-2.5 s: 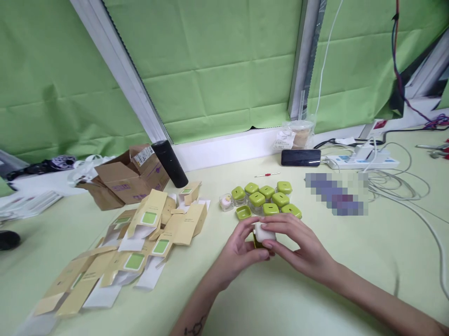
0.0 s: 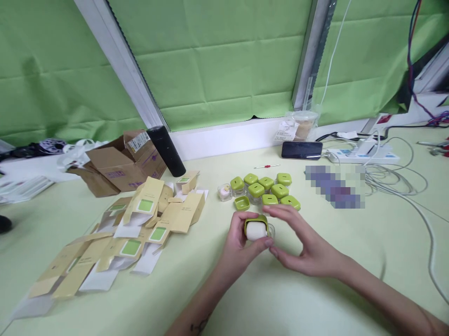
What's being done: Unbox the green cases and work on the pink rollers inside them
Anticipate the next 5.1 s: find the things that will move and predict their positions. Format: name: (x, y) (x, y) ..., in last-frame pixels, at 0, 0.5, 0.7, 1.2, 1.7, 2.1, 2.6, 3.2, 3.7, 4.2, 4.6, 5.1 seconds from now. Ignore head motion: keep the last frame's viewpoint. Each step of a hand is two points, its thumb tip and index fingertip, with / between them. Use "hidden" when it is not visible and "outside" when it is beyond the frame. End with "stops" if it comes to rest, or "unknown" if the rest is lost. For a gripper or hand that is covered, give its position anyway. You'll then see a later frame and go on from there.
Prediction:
green roller lid: (257, 220) (242, 212) (246, 221) (257, 230) (259, 235) (257, 233) (258, 234) (260, 238) (262, 236) (261, 246) (260, 246) (252, 221)
whitish roller: (256, 230) (241, 224) (247, 234) (259, 246) (261, 249) (260, 249) (261, 248) (264, 254) (256, 229) (258, 235) (257, 234) (254, 229)
left hand: (272, 240)/(256, 221) (256, 226)/(242, 209) (264, 236)/(248, 219) (274, 254)/(264, 226) (276, 255)/(267, 230) (283, 261)/(263, 229) (277, 259)/(264, 226) (272, 263)/(266, 233) (254, 223)/(258, 218) (261, 225)/(254, 233) (255, 220)/(252, 234) (265, 230)/(253, 215)
right hand: (273, 244)/(264, 214) (275, 242)/(261, 236) (274, 237)/(265, 219) (276, 245)/(265, 229) (276, 248)/(268, 231) (278, 253)/(268, 229) (277, 248)/(264, 226) (279, 251)/(266, 232) (274, 226)/(265, 225) (269, 229)/(260, 227) (268, 231)/(258, 225) (270, 235)/(261, 218)

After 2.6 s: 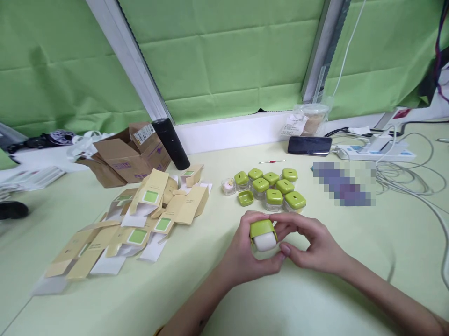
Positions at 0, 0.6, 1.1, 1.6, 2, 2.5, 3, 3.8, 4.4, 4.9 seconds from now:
green roller lid: (262, 228) (264, 232) (266, 229) (265, 240) (263, 239) (256, 214) (260, 219) (266, 223) (271, 225) (269, 234)
whitish roller: (265, 242) (267, 247) (260, 223) (261, 228) (261, 228) (257, 223) (263, 231) (268, 235) hidden hidden
left hand: (280, 252)/(269, 219) (275, 256)/(270, 226) (258, 217)/(262, 212) (265, 219)/(257, 227) (259, 214)/(255, 228) (269, 224)/(257, 209) (276, 239)/(267, 215) (280, 243)/(272, 213) (270, 251)/(266, 227) (272, 253)/(266, 228)
right hand: (281, 242)/(268, 220) (282, 245)/(270, 226) (278, 220)/(269, 219) (273, 223)/(263, 221) (271, 225)/(262, 219) (274, 229)/(265, 212) (280, 234)/(269, 213) (280, 236)/(270, 208) (275, 237)/(268, 217) (275, 249)/(268, 235)

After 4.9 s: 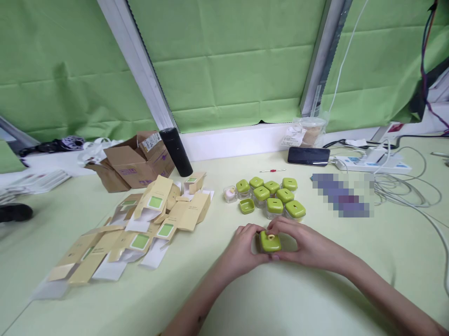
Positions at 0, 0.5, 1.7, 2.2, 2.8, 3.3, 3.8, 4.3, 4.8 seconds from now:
green roller lid: (270, 242) (269, 223) (284, 223) (268, 228) (220, 217) stops
whitish roller: hidden (269, 234) (280, 234) hidden hidden hidden hidden hidden hidden
clear plastic case: (262, 246) (266, 235) (276, 240) (267, 241) (223, 226) stops
pink roller: (229, 193) (229, 193) (229, 193) (229, 193) (227, 193) (265, 224) (270, 240) (268, 243) (272, 241)
clear plastic case: (230, 198) (230, 198) (230, 198) (230, 198) (227, 197) (262, 227) (268, 245) (268, 249) (271, 248)
yellow hanging loop: hidden hidden hidden hidden hidden (270, 222) (278, 237) (279, 231) (275, 206)
left hand: (273, 262)/(268, 237) (280, 257)/(267, 230) (285, 249)/(273, 232) (276, 244)/(268, 222) (221, 232)/(220, 209) (255, 228)/(252, 210) (265, 255)/(268, 238) (273, 249)/(269, 238) (273, 243)/(273, 236)
right hand: (276, 258)/(270, 243) (278, 229)/(270, 222) (286, 212)/(280, 214) (274, 226)/(265, 218) (229, 200)/(225, 189) (266, 238)/(259, 219) (281, 249)/(272, 239) (282, 222)/(286, 228) (273, 198)/(275, 206)

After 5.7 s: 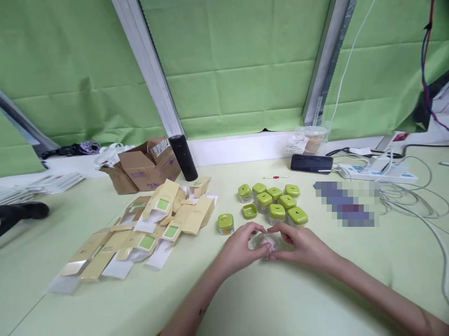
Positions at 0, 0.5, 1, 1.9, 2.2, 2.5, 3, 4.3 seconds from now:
green roller lid: (249, 211) (249, 211) (249, 211) (255, 221) (259, 227) (267, 232) (277, 238) (277, 233)
pink roller: (268, 244) (264, 241) (257, 235) (240, 237) (251, 244) (259, 252) (265, 253) (263, 251)
clear plastic case: (265, 245) (268, 238) (272, 224) (276, 240) stops
left hand: (269, 244)/(267, 234) (269, 250)/(265, 232) (257, 232)/(266, 233) (245, 217)/(248, 220) (251, 214)/(258, 220) (256, 218)/(271, 230) (269, 229)/(275, 240) (272, 237)/(273, 240)
right hand: (270, 255)/(268, 236) (270, 252)/(266, 229) (277, 243)/(275, 223) unknown

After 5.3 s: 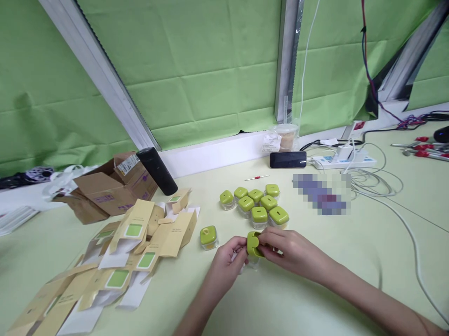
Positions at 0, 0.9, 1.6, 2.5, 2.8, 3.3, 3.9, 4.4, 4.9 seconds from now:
green roller lid: (254, 245) (264, 262) (249, 241) (250, 244) (249, 245) (250, 242) (252, 241) (249, 242) (255, 249)
pink roller: hidden (237, 260) (245, 272) (265, 246) (262, 244) (261, 253) (255, 255) (250, 256) (252, 266)
left hand: (250, 248)/(255, 248) (252, 260)/(240, 260) (238, 233)/(259, 238) (242, 236)/(258, 232) (244, 237)/(256, 231) (263, 262)/(250, 224) (266, 272)/(255, 244) (260, 266)/(254, 249) (262, 272)/(255, 259)
right hand: (263, 246)/(259, 252) (258, 278)/(251, 244) (257, 266)/(254, 235) (265, 261)/(264, 231) (260, 256)/(254, 236) (257, 260)/(249, 249) (261, 260)/(262, 251) (268, 264)/(253, 238) (268, 265)/(256, 255)

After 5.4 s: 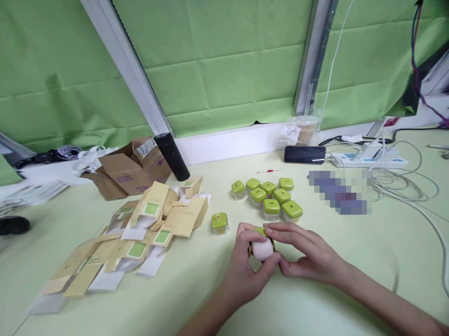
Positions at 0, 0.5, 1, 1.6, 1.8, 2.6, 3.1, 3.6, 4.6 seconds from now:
green roller lid: (261, 233) (267, 225) (269, 228) (285, 211) (284, 214) (269, 230) (268, 227) (267, 231) (220, 200)
pink roller: (262, 249) (268, 236) (270, 241) (287, 224) (286, 226) (265, 241) (264, 239) (262, 241) hidden
clear plastic case: hidden hidden hidden (263, 246) (264, 240) (261, 244) (261, 244) (260, 245) (220, 208)
yellow hanging loop: hidden hidden hidden hidden hidden (278, 223) (280, 224) (276, 228) (221, 195)
left hand: (276, 256)/(267, 243) (276, 251)/(265, 222) (272, 250)/(267, 217) (271, 262)/(266, 235) (274, 256)/(265, 229) (269, 249)/(258, 228) (267, 249)/(257, 228) (267, 250)/(260, 228) (264, 243)/(253, 236)
right hand: (280, 252)/(268, 236) (275, 248)/(268, 222) (273, 235)/(262, 215) (296, 214)/(279, 209) (293, 215)/(280, 210) (269, 235)/(272, 224) (269, 233)/(274, 224) (266, 239)/(269, 229) (222, 209)/(218, 199)

